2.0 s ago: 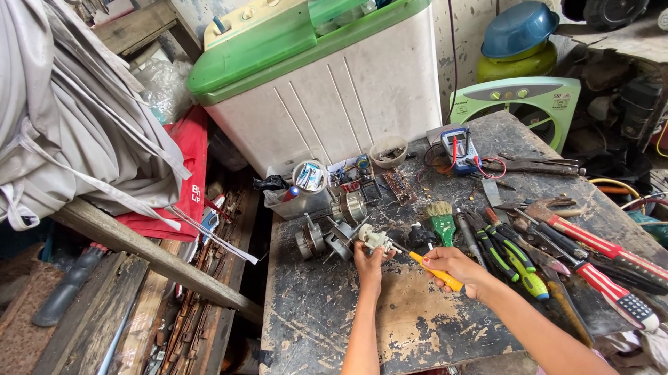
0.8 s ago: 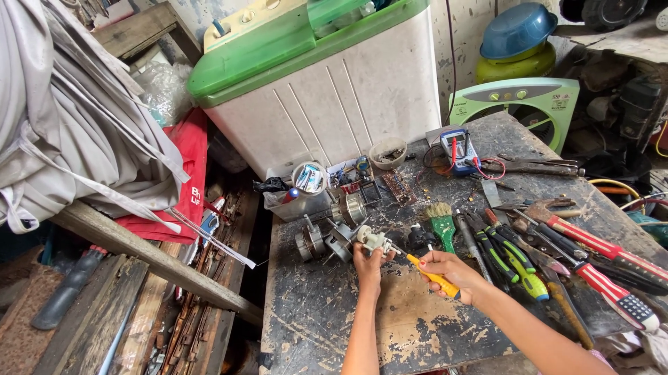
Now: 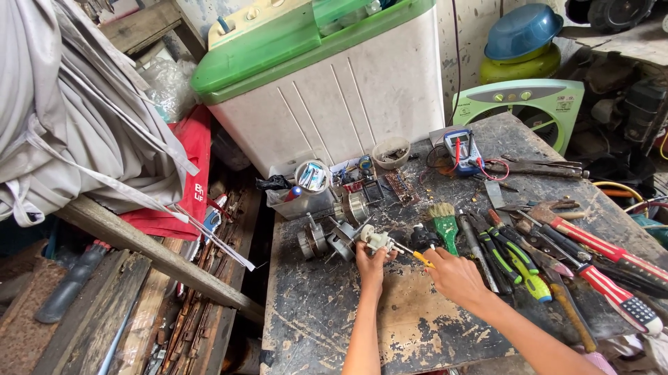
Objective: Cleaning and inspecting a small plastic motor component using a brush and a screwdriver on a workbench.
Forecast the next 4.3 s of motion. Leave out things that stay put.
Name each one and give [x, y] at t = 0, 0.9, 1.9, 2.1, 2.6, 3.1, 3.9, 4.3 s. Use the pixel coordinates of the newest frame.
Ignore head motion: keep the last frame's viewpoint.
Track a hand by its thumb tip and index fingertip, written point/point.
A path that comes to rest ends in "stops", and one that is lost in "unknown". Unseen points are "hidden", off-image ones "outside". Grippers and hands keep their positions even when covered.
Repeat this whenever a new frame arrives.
yellow-handled screwdriver: [425, 260] [422, 265] [427, 265] [424, 263] [427, 268] [429, 247] [426, 260] [426, 264]
right hand: [430, 270]/[428, 263] [429, 276]/[421, 270] [426, 256]/[426, 262] [423, 267]/[422, 262] [426, 259]/[424, 266] [444, 250]/[431, 247] [428, 266]/[424, 256] [430, 260]/[429, 259]

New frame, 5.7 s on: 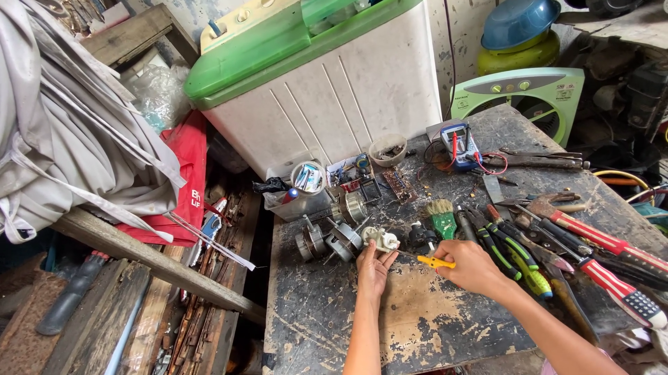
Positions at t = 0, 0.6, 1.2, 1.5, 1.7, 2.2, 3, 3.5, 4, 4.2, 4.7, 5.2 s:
yellow-handled screwdriver: [431, 261] [430, 262] [428, 263] [426, 268] [428, 274] [428, 275] [433, 273] [429, 251] stops
left hand: [372, 238]/[378, 238] [372, 237]/[377, 240] [377, 239]/[375, 244] [377, 240]/[373, 245] [378, 240]/[374, 244] [380, 240]/[374, 246] [383, 240]/[377, 246] [383, 240]/[378, 247] [384, 240]/[379, 247] [384, 241]/[379, 247] [384, 240]/[379, 247] [388, 242]/[379, 247]
right hand: [439, 272]/[436, 263] [435, 273]/[436, 268] [434, 270]/[432, 265] [427, 279]/[434, 276] [429, 282]/[429, 277] [432, 283]/[429, 280] [435, 278]/[434, 271] [442, 258]/[431, 247] [441, 260]/[431, 250] [441, 261]/[431, 251] [440, 261]/[431, 253] [439, 266]/[432, 256]

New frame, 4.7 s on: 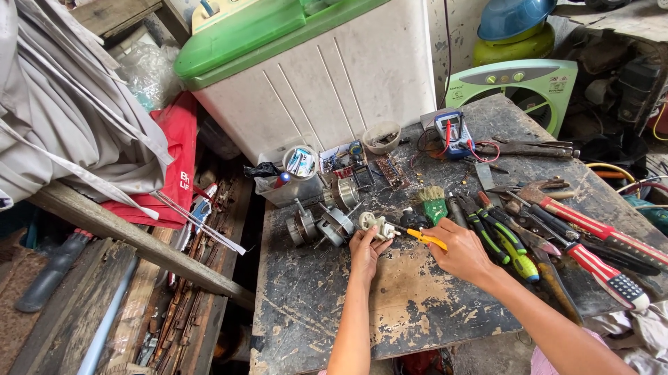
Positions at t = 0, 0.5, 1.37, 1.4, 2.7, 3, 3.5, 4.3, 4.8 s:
right hand: [431, 244]/[423, 236] [430, 249]/[423, 239] [434, 243]/[431, 240] [433, 245]/[431, 241] [427, 254]/[420, 250] [429, 245]/[427, 240] [423, 254]/[422, 243] [426, 246]/[427, 241] [428, 243]/[430, 241]

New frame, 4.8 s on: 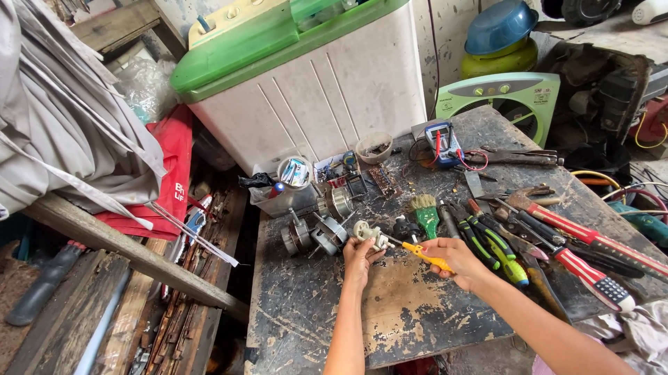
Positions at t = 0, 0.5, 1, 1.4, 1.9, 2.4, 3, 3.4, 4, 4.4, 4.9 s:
right hand: [422, 250]/[423, 248] [421, 255]/[420, 250] [414, 264]/[411, 257] [418, 261]/[418, 250] [421, 252]/[422, 250] [421, 253]/[421, 250] [420, 257]/[419, 249] [416, 265]/[412, 259] [418, 261]/[412, 251] [422, 251]/[421, 248] [416, 262]/[414, 252]

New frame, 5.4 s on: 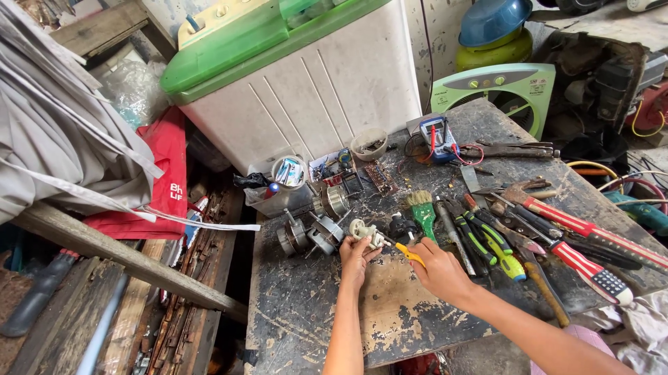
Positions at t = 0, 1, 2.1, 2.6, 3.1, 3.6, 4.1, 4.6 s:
right hand: [412, 262]/[409, 256] [417, 251]/[417, 247] [417, 254]/[416, 248] [412, 261]/[408, 253] [413, 261]/[409, 256] [416, 253]/[416, 247] stops

